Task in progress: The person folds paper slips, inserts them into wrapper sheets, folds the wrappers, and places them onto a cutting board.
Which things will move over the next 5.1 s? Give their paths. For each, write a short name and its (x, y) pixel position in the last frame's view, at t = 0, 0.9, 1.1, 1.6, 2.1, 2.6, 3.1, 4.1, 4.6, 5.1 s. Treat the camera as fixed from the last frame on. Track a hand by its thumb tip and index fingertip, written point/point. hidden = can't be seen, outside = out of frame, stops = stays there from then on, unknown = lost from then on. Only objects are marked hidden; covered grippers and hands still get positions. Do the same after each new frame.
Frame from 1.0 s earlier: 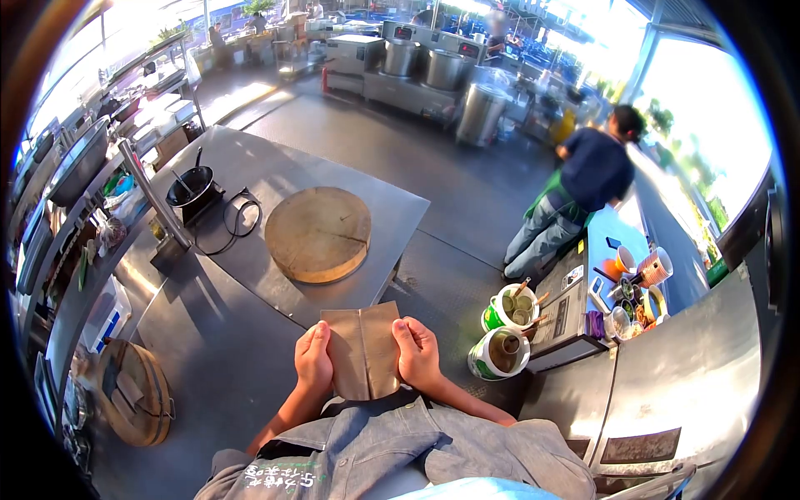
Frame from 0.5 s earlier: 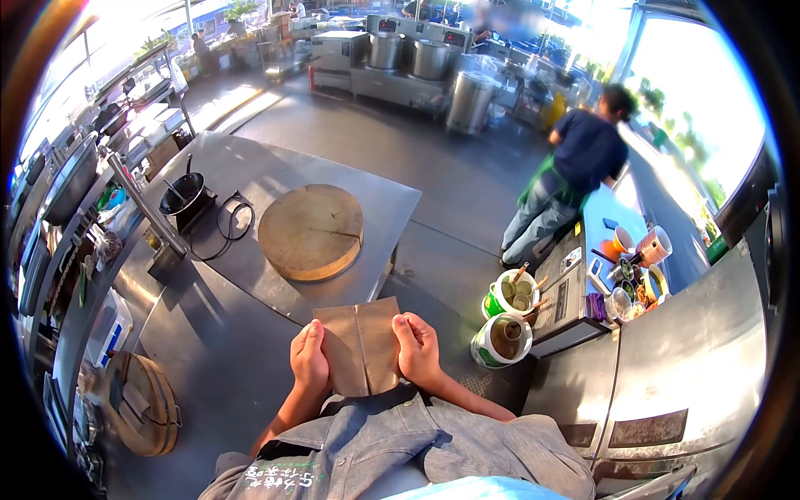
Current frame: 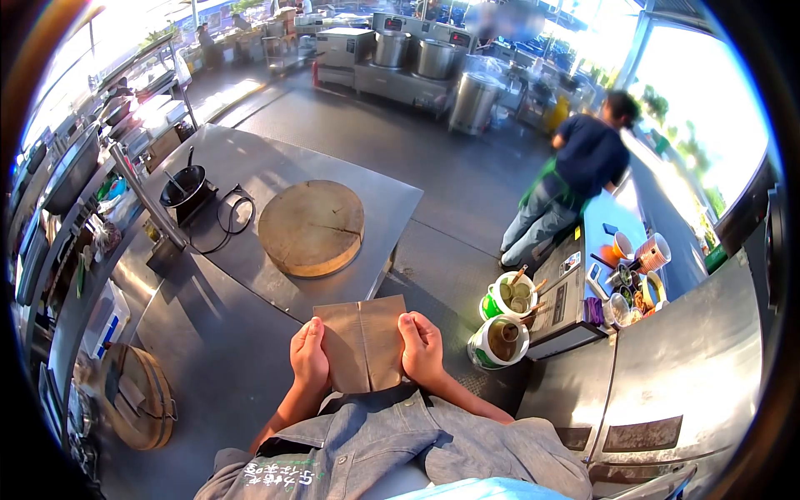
left hand: (315, 319)/(320, 339) (311, 319)/(323, 330) (308, 320)/(324, 327) (306, 324)/(325, 329) (306, 325)/(325, 327) (305, 324)/(320, 333) (303, 324)/(318, 332) stops

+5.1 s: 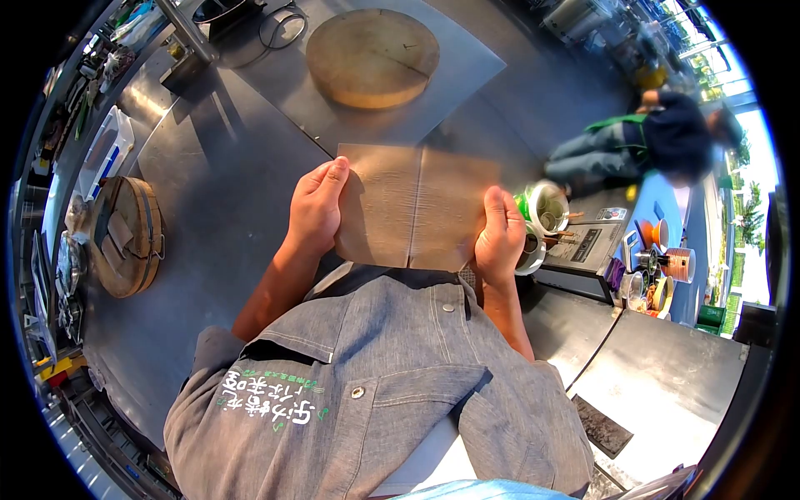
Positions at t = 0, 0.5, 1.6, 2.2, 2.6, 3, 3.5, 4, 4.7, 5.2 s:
brown creased wrapper sheet: (416, 206) (415, 206) (414, 208) (414, 207) (414, 208) (412, 205) (411, 202) (408, 201) (467, 189) (384, 135)
left hand: (339, 159)/(361, 171) (337, 158)/(356, 173) (335, 159)/(353, 171) (332, 160)/(350, 172) (331, 159)/(348, 171) (327, 159)/(344, 170) (326, 154)/(345, 167) (318, 157)/(342, 162) (329, 207)/(339, 204) (292, 246)/(298, 240)
right hand: (495, 191)/(482, 207) (497, 191)/(483, 205) (500, 189)/(488, 212) (498, 194)/(485, 196) (502, 189)/(487, 205) (504, 187)/(489, 208) (499, 187)/(483, 191) (488, 188)/(474, 197) (485, 180)/(487, 192) (388, 113)/(389, 119)

